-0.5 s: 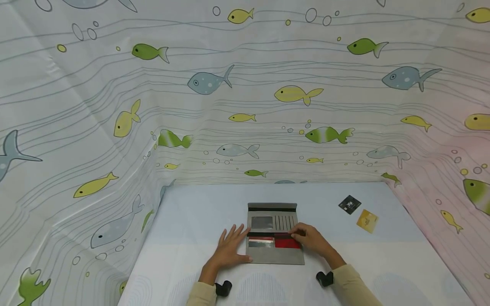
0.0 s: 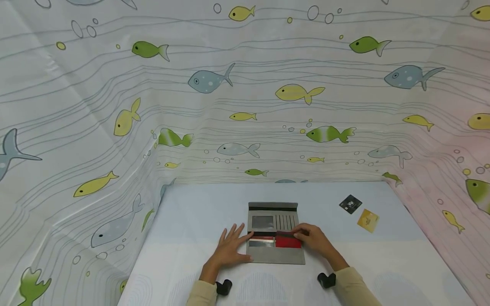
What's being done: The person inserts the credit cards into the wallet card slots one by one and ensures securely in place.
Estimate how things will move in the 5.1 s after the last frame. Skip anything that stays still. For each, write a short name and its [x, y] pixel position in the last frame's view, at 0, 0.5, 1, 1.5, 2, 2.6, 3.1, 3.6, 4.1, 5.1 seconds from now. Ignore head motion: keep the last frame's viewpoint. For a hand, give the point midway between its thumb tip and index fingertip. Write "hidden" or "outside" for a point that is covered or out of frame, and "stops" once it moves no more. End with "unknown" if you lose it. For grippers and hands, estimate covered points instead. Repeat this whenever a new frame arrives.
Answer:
right hand: [289, 235] [290, 236] [288, 241] [289, 246] [289, 247] [293, 242] [317, 230] [361, 216] [366, 219] [376, 218]

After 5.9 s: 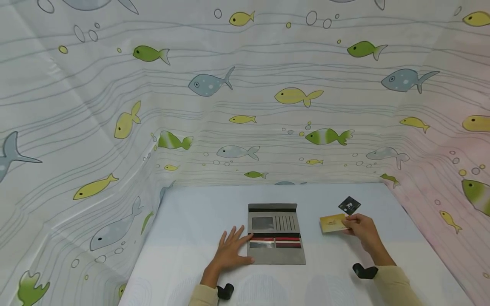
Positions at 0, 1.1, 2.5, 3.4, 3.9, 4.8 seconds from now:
gold card: [334, 224] [304, 220] [296, 222] stops
right hand: [342, 222] [308, 218] [294, 225] [294, 225] [295, 226] [295, 230]

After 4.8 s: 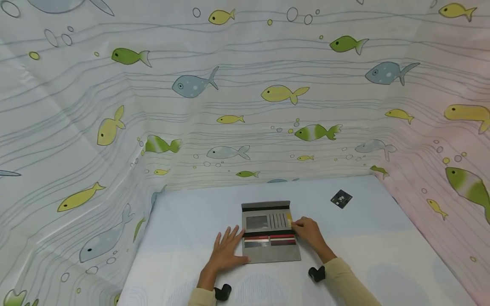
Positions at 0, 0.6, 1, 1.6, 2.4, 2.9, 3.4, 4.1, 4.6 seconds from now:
black VIP card: [341, 199] [341, 199] [341, 199] [341, 199] [340, 200] [339, 199] [340, 202] [324, 204] [299, 213]
right hand: [289, 227] [286, 231] [287, 227] [329, 203] [341, 200] [341, 202] [345, 200] [331, 202] [304, 211]

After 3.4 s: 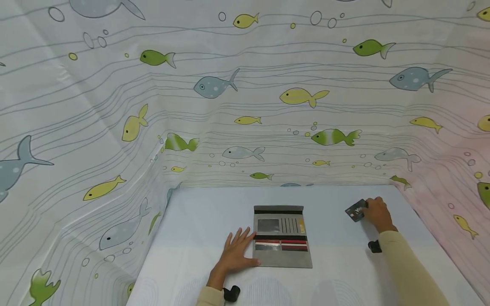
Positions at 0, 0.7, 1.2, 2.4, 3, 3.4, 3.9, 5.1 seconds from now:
black VIP card: [357, 211] [339, 212] [313, 219] [305, 222] [306, 223] [305, 222] [306, 223] [298, 226]
right hand: [362, 208] [347, 210] [318, 218] [309, 221] [310, 223] [309, 222] [309, 224] [296, 227]

